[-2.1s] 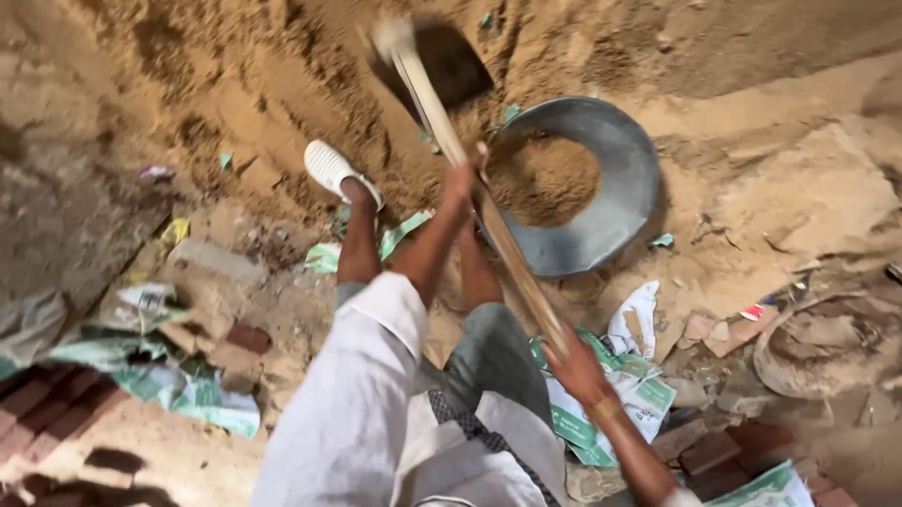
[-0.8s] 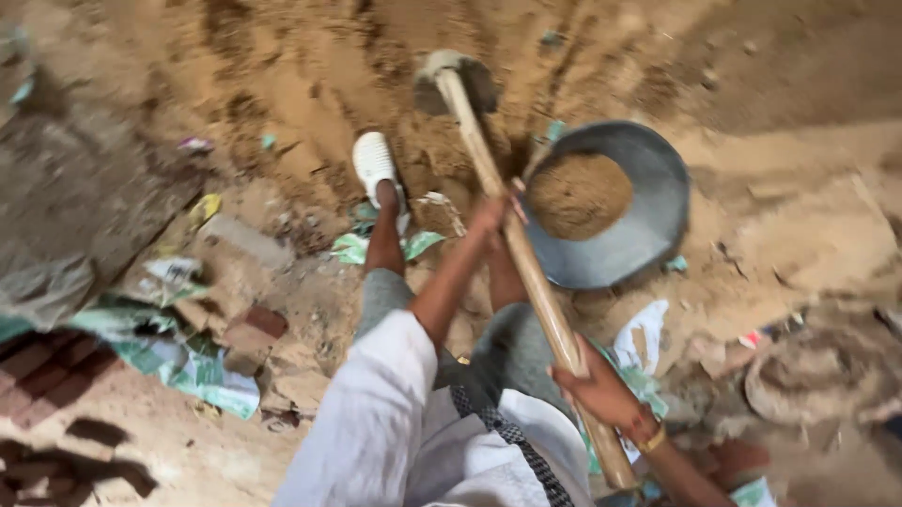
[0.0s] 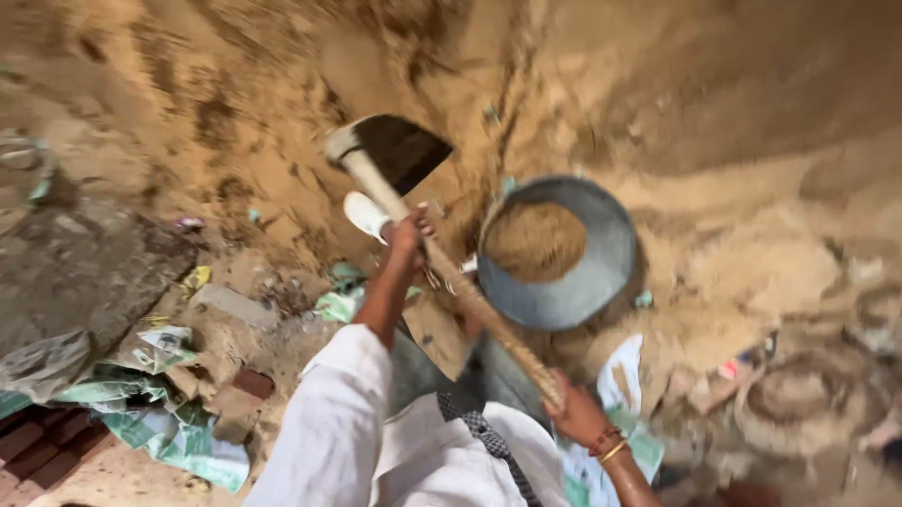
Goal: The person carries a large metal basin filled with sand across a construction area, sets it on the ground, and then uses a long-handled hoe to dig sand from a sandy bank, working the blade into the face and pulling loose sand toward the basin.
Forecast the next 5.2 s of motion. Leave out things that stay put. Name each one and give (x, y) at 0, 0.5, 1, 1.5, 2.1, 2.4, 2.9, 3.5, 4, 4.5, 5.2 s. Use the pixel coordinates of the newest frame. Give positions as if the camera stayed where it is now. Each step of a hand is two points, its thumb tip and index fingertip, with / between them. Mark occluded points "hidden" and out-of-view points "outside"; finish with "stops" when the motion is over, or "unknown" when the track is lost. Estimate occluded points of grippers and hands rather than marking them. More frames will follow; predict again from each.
long wooden-handled hoe: (411, 232) (312, 320) (247, 271) outside outside outside outside outside outside outside outside
left hand: (422, 205)/(424, 208) (279, 278)/(282, 284) (227, 217)/(232, 228) outside outside outside outside outside outside unknown
right hand: (542, 399)/(551, 368) (475, 364)/(483, 319) (400, 312)/(418, 260) outside/(266, 16) outside outside outside outside outside outside outside

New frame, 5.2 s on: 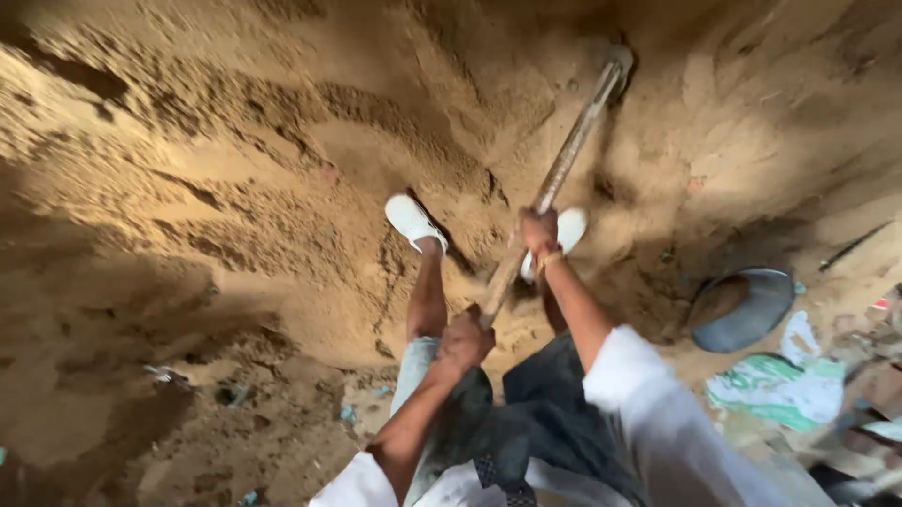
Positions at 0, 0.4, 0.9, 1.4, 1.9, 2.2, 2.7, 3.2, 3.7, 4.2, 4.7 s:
long wooden-handled hoe: (557, 176) (531, 197) (826, 137) (705, 109) (494, 193) (500, 198) (630, 175) (760, 87) (588, 202) (545, 165) (531, 217)
left hand: (490, 329)/(481, 317) (406, 369)/(396, 346) (580, 300)/(575, 282) (588, 245)/(577, 235) (470, 359)/(464, 367) (439, 392)/(428, 390) (451, 350)/(442, 328) (697, 215)/(687, 196) (563, 332)/(557, 332) (440, 312)/(430, 315) (367, 357)/(352, 346)
right hand: (523, 208)/(524, 219) (489, 221)/(488, 223) (772, 155)/(756, 158) (631, 151)/(647, 149) (471, 228)/(482, 224) (474, 204)/(478, 208) (562, 208)/(564, 215) (689, 111)/(703, 112) (554, 241)/(557, 242) (514, 174)/(516, 180) (470, 241)/(475, 247)

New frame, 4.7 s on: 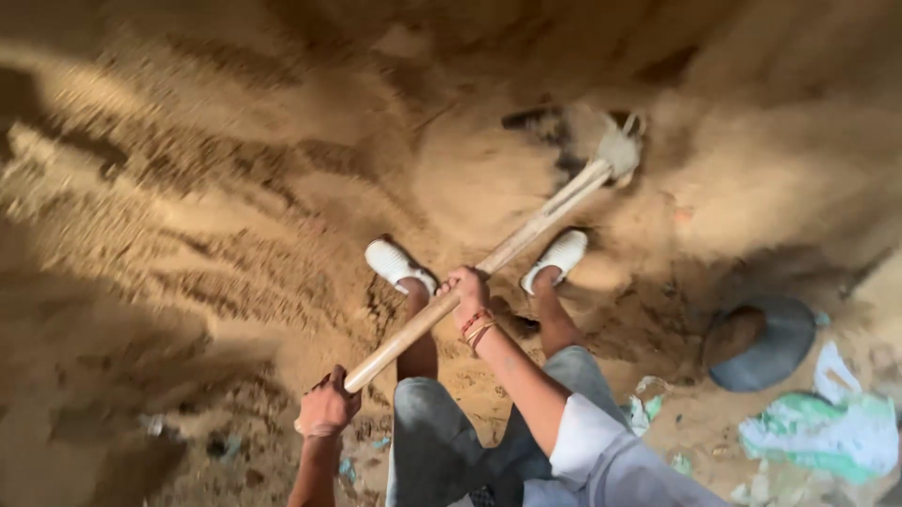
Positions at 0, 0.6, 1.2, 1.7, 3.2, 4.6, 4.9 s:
long wooden-handled hoe: (514, 244) (796, 139) (620, 263) (590, 268) (560, 226) (701, 154) (603, 178)
left hand: (363, 385)/(349, 375) (685, 256)/(666, 226) (551, 374)/(542, 359) (486, 371)/(496, 343) (523, 375)/(510, 364) (578, 294)/(569, 262) (546, 336)/(535, 333)
right hand: (458, 269)/(462, 275) (747, 152)/(776, 149) (557, 303)/(558, 311) (587, 237)/(588, 248) (520, 291)/(524, 286) (669, 151)/(663, 157) (558, 236)/(559, 245)

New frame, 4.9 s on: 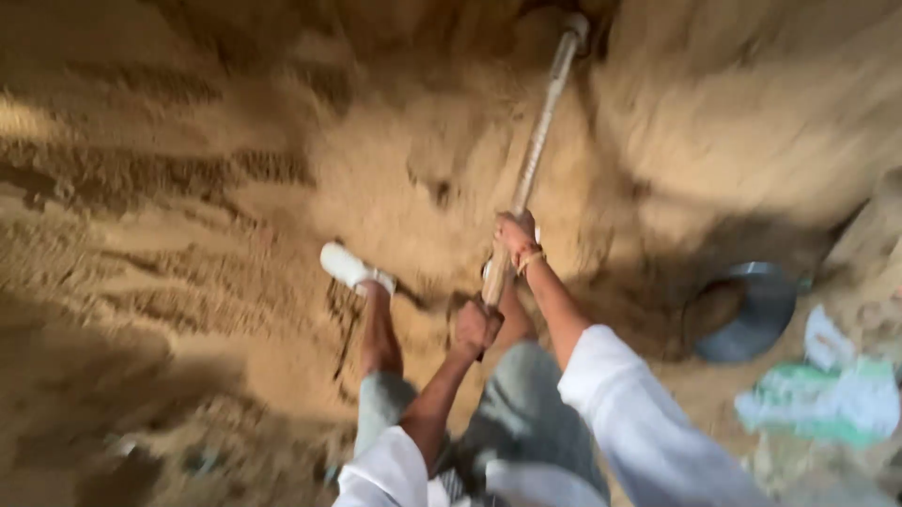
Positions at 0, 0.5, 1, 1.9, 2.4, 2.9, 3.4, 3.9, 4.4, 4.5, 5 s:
long wooden-handled hoe: (537, 148) (504, 190) (455, 207) (604, 158) (535, 200) (482, 242) (426, 315) (415, 333) (412, 400) (417, 412) (444, 485)
left hand: (495, 310)/(486, 309) (455, 353)/(446, 339) (351, 377)/(345, 376) (472, 318)/(466, 297) (441, 330)/(436, 319) (327, 458)/(313, 436) (453, 489)/(436, 477) (451, 444)/(442, 457) (447, 469)/(443, 472) (455, 473)/(453, 474) (479, 496)/(474, 495)
right hand: (503, 211)/(505, 219) (476, 232)/(477, 236) (446, 217)/(447, 220) (565, 179)/(568, 189) (501, 221)/(505, 229) (393, 312)/(404, 321) (429, 332)/(433, 344) (596, 250)/(588, 249) (510, 349)/(506, 347) (513, 365)/(509, 361) (546, 494)/(541, 486)

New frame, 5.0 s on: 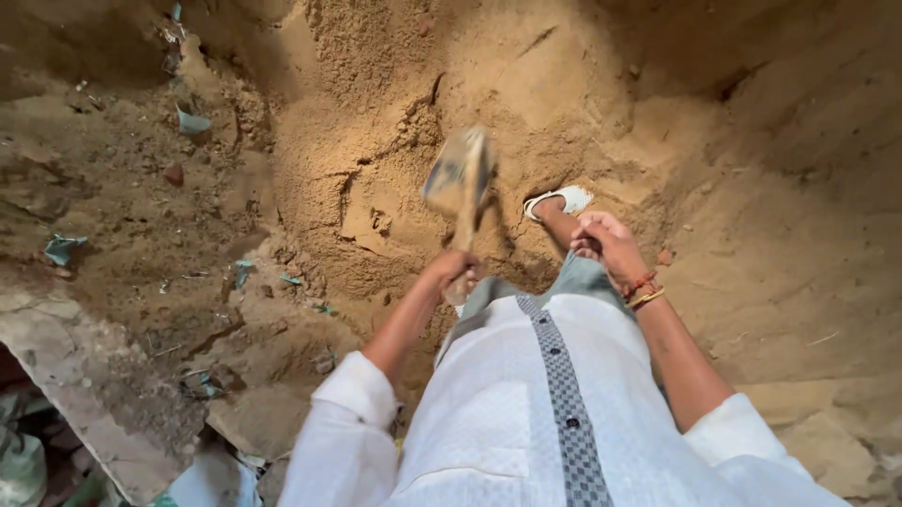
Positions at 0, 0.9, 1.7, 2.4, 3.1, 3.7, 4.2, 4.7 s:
long wooden-handled hoe: (467, 214) (481, 233) (614, 304) (612, 314) (605, 324) (606, 338) (563, 375) (517, 438)
left hand: (481, 253)/(478, 249) (515, 262)/(515, 264) (654, 321)/(651, 335) (640, 331)/(630, 335) (653, 364)/(630, 356) (605, 323)/(603, 327) (594, 382)/(593, 387) (538, 423)/(541, 427)
right hand: (590, 220)/(584, 221) (532, 301)/(529, 306) (690, 385)/(675, 359) (683, 410)/(679, 377) (670, 431)/(675, 405) (665, 458)/(673, 433) (680, 489)/(681, 466) (662, 498)/(659, 478)

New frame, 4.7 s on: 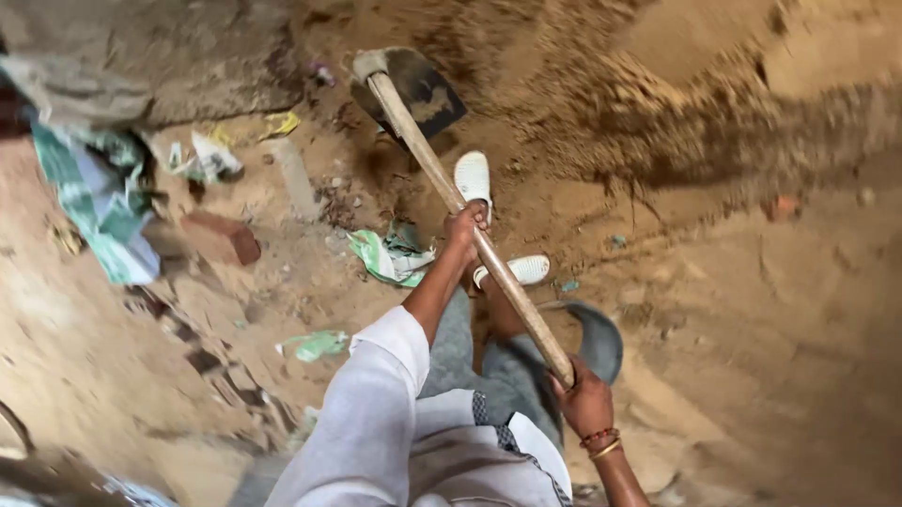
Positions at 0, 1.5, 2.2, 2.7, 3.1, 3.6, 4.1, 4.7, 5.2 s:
long wooden-handled hoe: (447, 190) (518, 197) (554, 184) (790, 180) (575, 240) (395, 154) (415, 169) (486, 227) (482, 242)
left hand: (479, 204)/(479, 211) (571, 217)/(571, 225) (538, 136)/(541, 150) (739, 110)/(736, 142) (544, 178)/(541, 187) (411, 130)/(409, 144) (466, 187)/(458, 195) (538, 255)/(521, 256) (520, 248)/(524, 256)
right hand: (548, 373)/(564, 355) (588, 306)/(603, 302) (625, 256)/(635, 239) outside (727, 422)/(737, 390) (460, 264)/(475, 241) (494, 263)/(510, 250) (551, 331)/(569, 332) (494, 303)/(501, 316)

